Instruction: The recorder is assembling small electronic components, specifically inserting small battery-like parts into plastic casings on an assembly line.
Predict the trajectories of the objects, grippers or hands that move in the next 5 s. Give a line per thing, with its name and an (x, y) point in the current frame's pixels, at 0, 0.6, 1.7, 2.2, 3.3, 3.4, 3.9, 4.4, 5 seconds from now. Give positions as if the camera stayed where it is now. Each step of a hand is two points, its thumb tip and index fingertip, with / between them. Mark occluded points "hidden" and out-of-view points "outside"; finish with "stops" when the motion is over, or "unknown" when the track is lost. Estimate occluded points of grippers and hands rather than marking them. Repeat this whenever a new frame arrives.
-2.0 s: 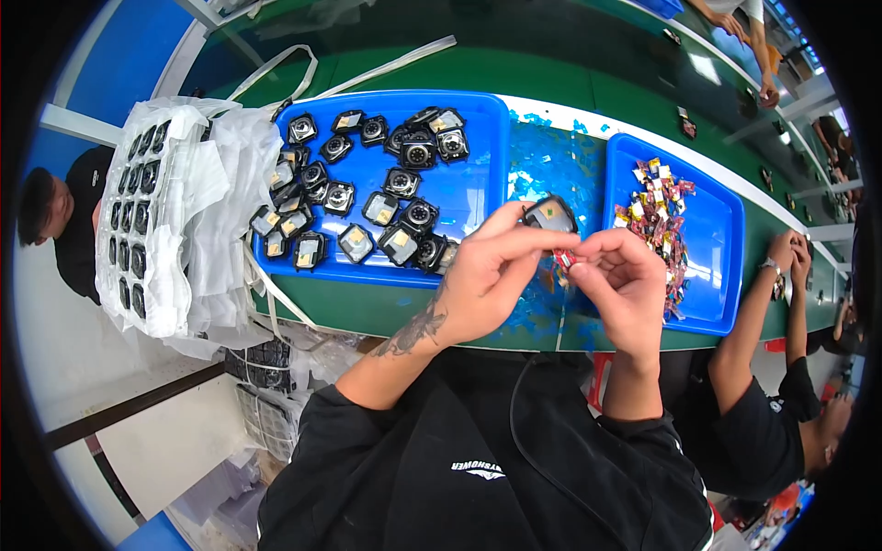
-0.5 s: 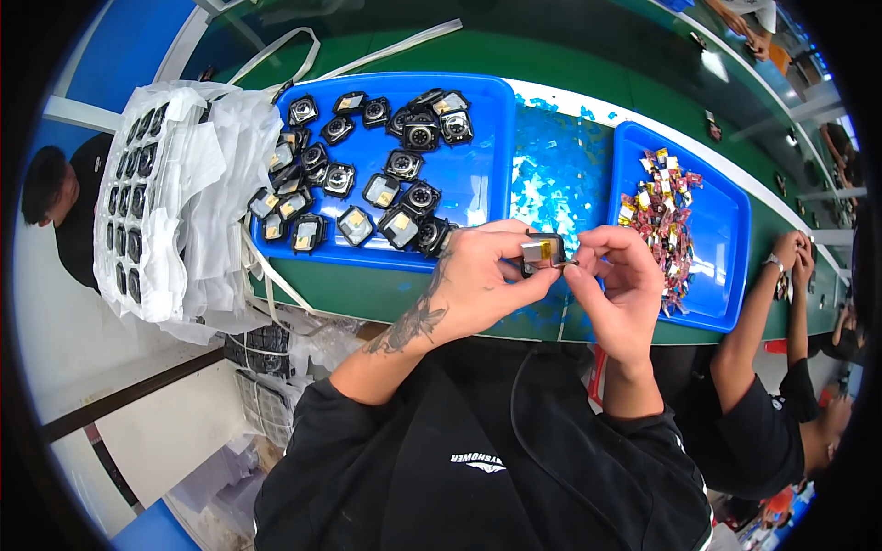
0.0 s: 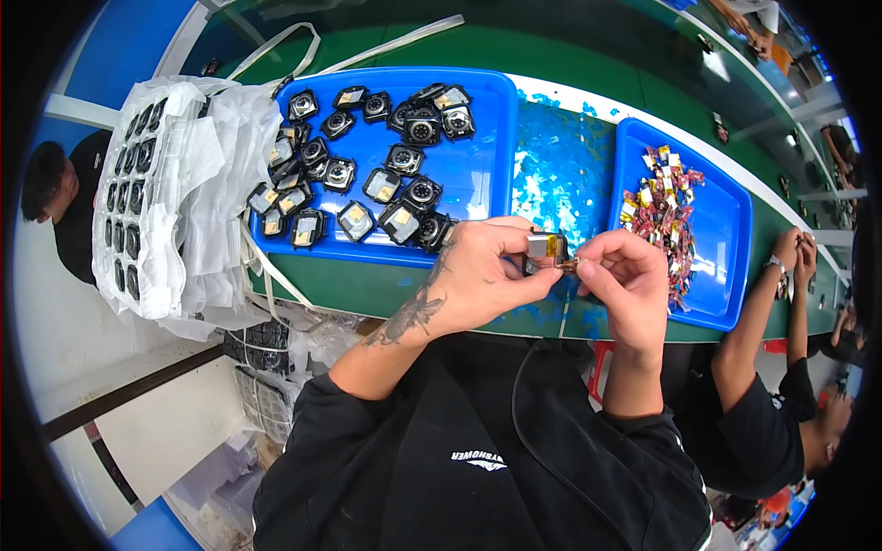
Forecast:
black plastic watch casing: (546, 252) (544, 242) (526, 228) (589, 49) (663, 63) stops
small battery with red circuit board: (551, 252) (553, 237) (531, 223) (578, 42) (659, 53) stops
black plastic watch casing: (382, 185) (382, 185) (382, 185) (382, 185) (497, 184) (504, 185) (552, 197) (547, 206) (535, 196)
small battery with red circuit board: hidden hidden hidden hidden (662, 141) (672, 147) (603, 201) (581, 215) (576, 228)
left hand: (546, 276)/(546, 259) (548, 266)/(554, 233) (547, 255)/(550, 202) (394, 192)/(374, 164) (505, 195)/(505, 162) (524, 203)/(531, 166) (566, 222)/(595, 203) (568, 239)/(575, 224) (565, 238)/(563, 226)
right hand: (577, 266)/(580, 245) (576, 257)/(587, 246) (557, 248)/(574, 205) (585, 64)/(590, 51) (670, 147)/(668, 142) (683, 151)/(676, 145) (624, 203)/(610, 201) (592, 220)/(598, 208) (577, 222)/(587, 216)

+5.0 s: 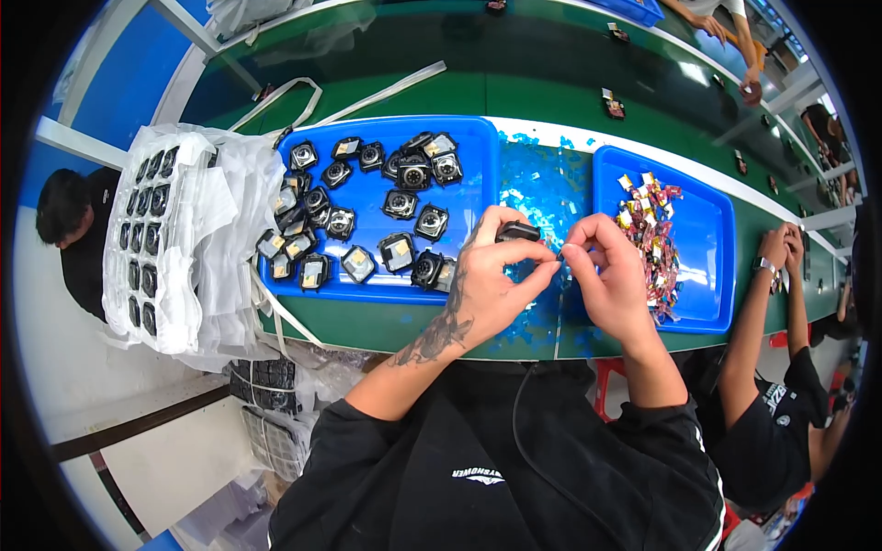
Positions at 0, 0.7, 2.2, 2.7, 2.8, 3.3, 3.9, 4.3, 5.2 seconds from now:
black plastic watch casing: (520, 233) (512, 229) (545, 237) (547, 241) (548, 242) (549, 247) (521, 240) (523, 275) (519, 267)
small battery with red circuit board: (560, 258) (558, 250) (536, 263) (542, 270) (542, 272) (549, 289) (539, 275) (542, 299) (524, 288)
left hand: (551, 268)/(547, 257) (547, 266)/(544, 255) (536, 258)/(546, 221) (538, 264)/(548, 226) (538, 265)/(546, 226) (535, 265)/(549, 227) (521, 274)/(542, 248) (520, 303)/(528, 289) (522, 291)/(531, 243)
right hand: (561, 252)/(570, 246) (570, 243)/(565, 237) (550, 256)/(551, 241) (552, 259)/(556, 252) (551, 258)/(557, 252) (562, 248)/(583, 239) (559, 273)/(558, 258) (559, 284)/(562, 282) (543, 277)/(555, 269)

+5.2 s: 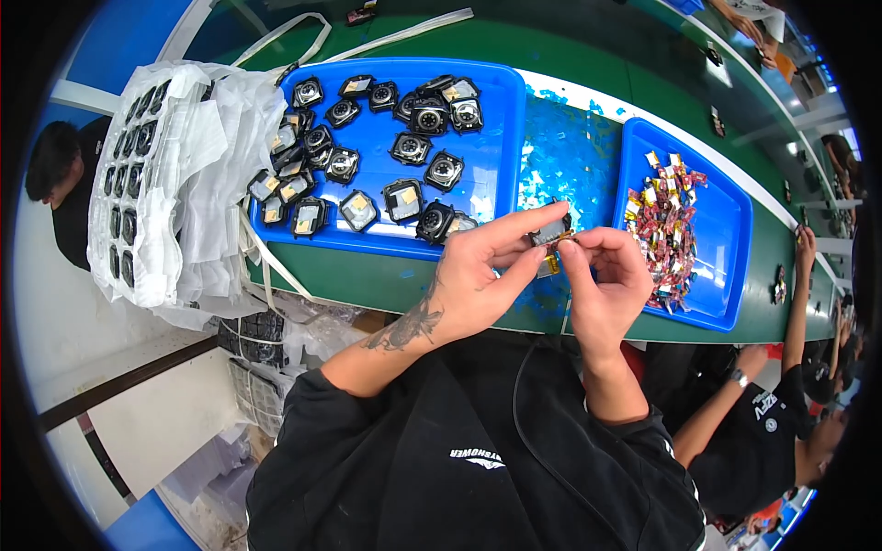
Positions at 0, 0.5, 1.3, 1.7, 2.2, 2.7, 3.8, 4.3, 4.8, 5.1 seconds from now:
black plastic watch casing: (550, 229) (550, 232) (574, 53) (607, 66) stops
small battery with red circuit board: (554, 253) (554, 253) (571, 49) (603, 61) stops
black plastic watch casing: (402, 200) (402, 200) (402, 200) (392, 189) (389, 198) (388, 168) (590, 197) (541, 185) (525, 175) (556, 203)
small battery with red circuit board: hidden hidden hidden hidden hidden hidden (629, 231) (579, 198) (574, 238) (563, 230)
left hand: (540, 257)/(555, 206) (544, 257)/(557, 209) (437, 220)/(440, 202) (415, 205)/(404, 171) (404, 196)/(397, 178) (404, 188)/(412, 164) (615, 242)/(621, 218) (567, 217)/(566, 203) (537, 191)/(526, 148) (554, 215)/(558, 179)
right hand: (563, 244)/(578, 237) (559, 247)/(579, 233) (579, 65)/(584, 60) (599, 71)/(606, 62) (592, 166)/(594, 151) (568, 242)/(570, 230) (629, 232)/(642, 226) (588, 234)/(595, 214) (586, 238)/(589, 224) (570, 230)/(572, 215)

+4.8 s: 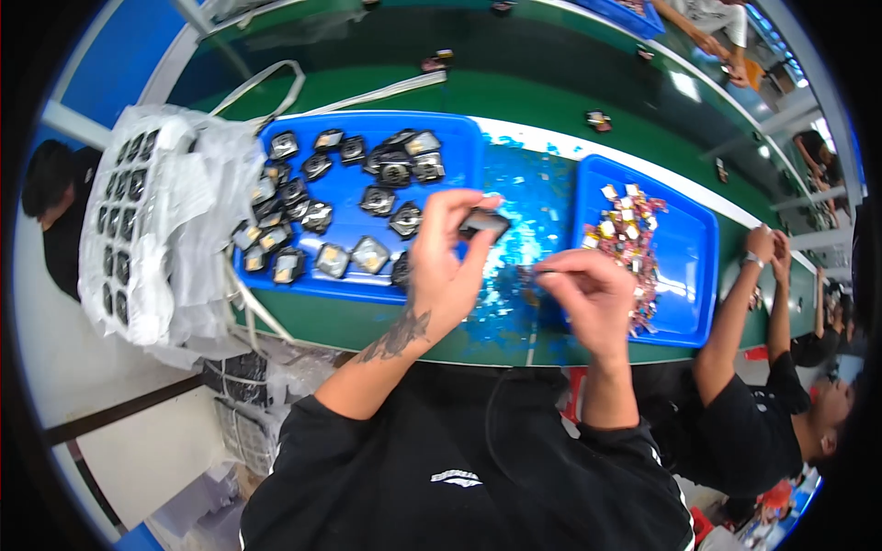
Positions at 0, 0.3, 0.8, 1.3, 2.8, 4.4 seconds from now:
black plastic watch casing: (484, 225) (518, 248) (540, 251) (538, 252) (520, 288) (580, 118)
small battery with red circuit board: (532, 280) (532, 271) (539, 276) (536, 280) (537, 318) (571, 111)
left hand: (495, 239)/(484, 199) (513, 260)/(516, 225) (524, 271)/(534, 235) (524, 272)/(534, 239) (517, 310)/(519, 298) (372, 259)/(360, 249)
right hand: (544, 279)/(546, 266) (529, 272)/(530, 258) (541, 268)/(545, 263) (539, 269)/(542, 261) (550, 307)/(559, 299) (576, 117)/(588, 110)

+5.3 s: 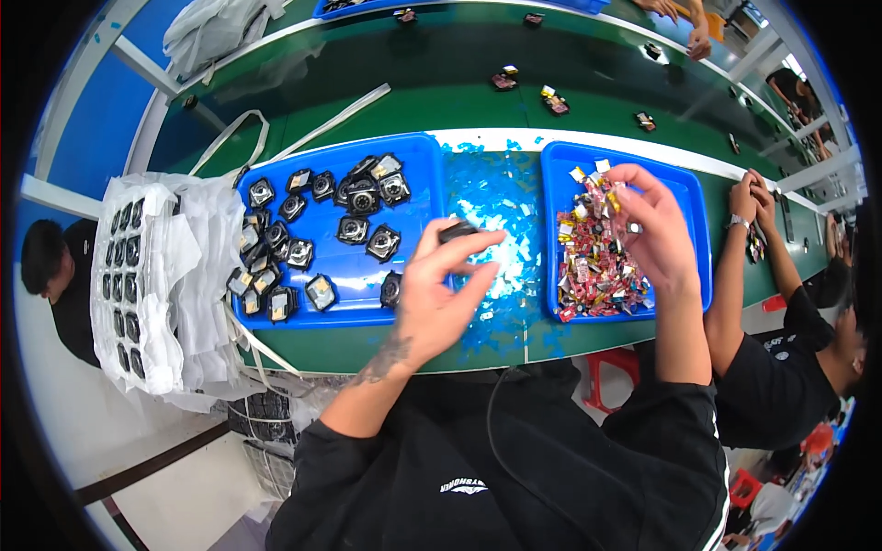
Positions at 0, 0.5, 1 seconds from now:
black plastic watch casing: (459, 236) (492, 243) (482, 257)
small battery with red circuit board: (608, 190) (537, 251) (527, 262)
left hand: (488, 268)/(496, 234) (529, 269)/(527, 250) (517, 268)/(522, 265)
right hand: (618, 189)/(610, 180) (542, 231)/(536, 221) (527, 261)/(533, 249)

